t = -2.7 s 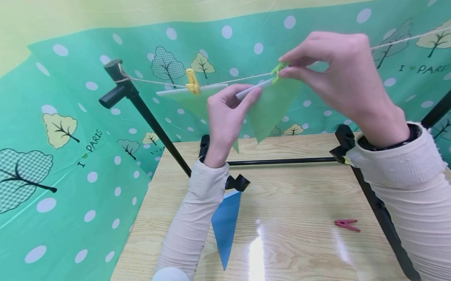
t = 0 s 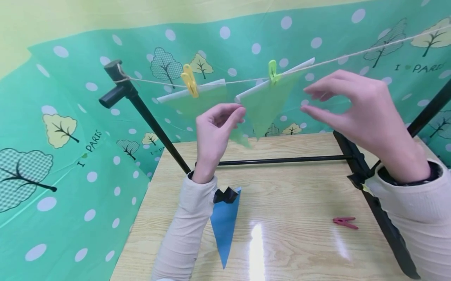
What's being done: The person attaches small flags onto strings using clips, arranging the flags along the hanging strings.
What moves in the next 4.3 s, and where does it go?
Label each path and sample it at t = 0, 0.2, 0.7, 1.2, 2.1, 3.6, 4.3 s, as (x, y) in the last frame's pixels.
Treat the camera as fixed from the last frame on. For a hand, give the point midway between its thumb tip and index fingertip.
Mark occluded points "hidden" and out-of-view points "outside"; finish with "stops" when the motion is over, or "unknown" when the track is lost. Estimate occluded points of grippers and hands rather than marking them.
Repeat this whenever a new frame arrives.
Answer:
left hand: (241, 108) (241, 113) (233, 128) (229, 143) (219, 164) (220, 187) (222, 189)
right hand: (307, 101) (311, 108) (320, 127) (325, 141) (335, 167) (341, 211) (343, 223)

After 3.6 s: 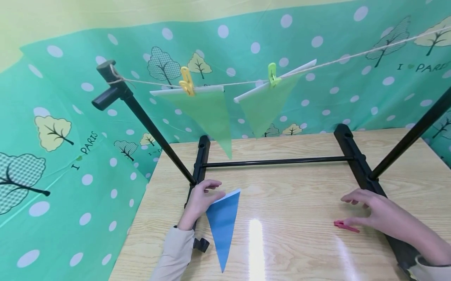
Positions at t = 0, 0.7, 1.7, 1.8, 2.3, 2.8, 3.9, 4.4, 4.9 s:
blue triangular flag: (223, 223) (223, 223) (223, 222) (224, 223) (225, 226) (226, 224) (229, 219) (233, 214) (235, 213)
pink clothespin: (345, 225) (345, 225) (343, 223) (343, 222) (342, 218) (341, 212) (340, 204) (342, 199) (341, 193)
left hand: (219, 189) (221, 191) (221, 198) (220, 199) (221, 204) (223, 203) (228, 196) (232, 192) (236, 189)
right hand: (342, 214) (344, 226) (347, 228) (347, 228) (345, 226) (343, 221) (340, 208) (344, 199) (345, 196)

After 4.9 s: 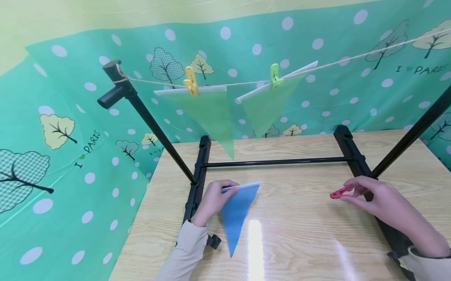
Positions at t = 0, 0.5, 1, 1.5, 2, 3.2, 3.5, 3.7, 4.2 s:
blue triangular flag: (237, 212) (243, 204) (254, 197) (262, 194) (269, 190) (292, 168) (301, 162) (305, 161) (315, 155)
pink clothespin: (341, 192) (347, 183) (355, 177) (355, 168) (354, 161) (358, 134) (362, 128) (364, 125) (367, 115)
left hand: (237, 189) (245, 185) (256, 180) (263, 178) (270, 175) (292, 158) (300, 153) (304, 151) (314, 144)
right hand: (344, 195) (352, 186) (360, 181) (363, 172) (364, 164) (370, 133) (376, 125) (377, 122) (381, 111)

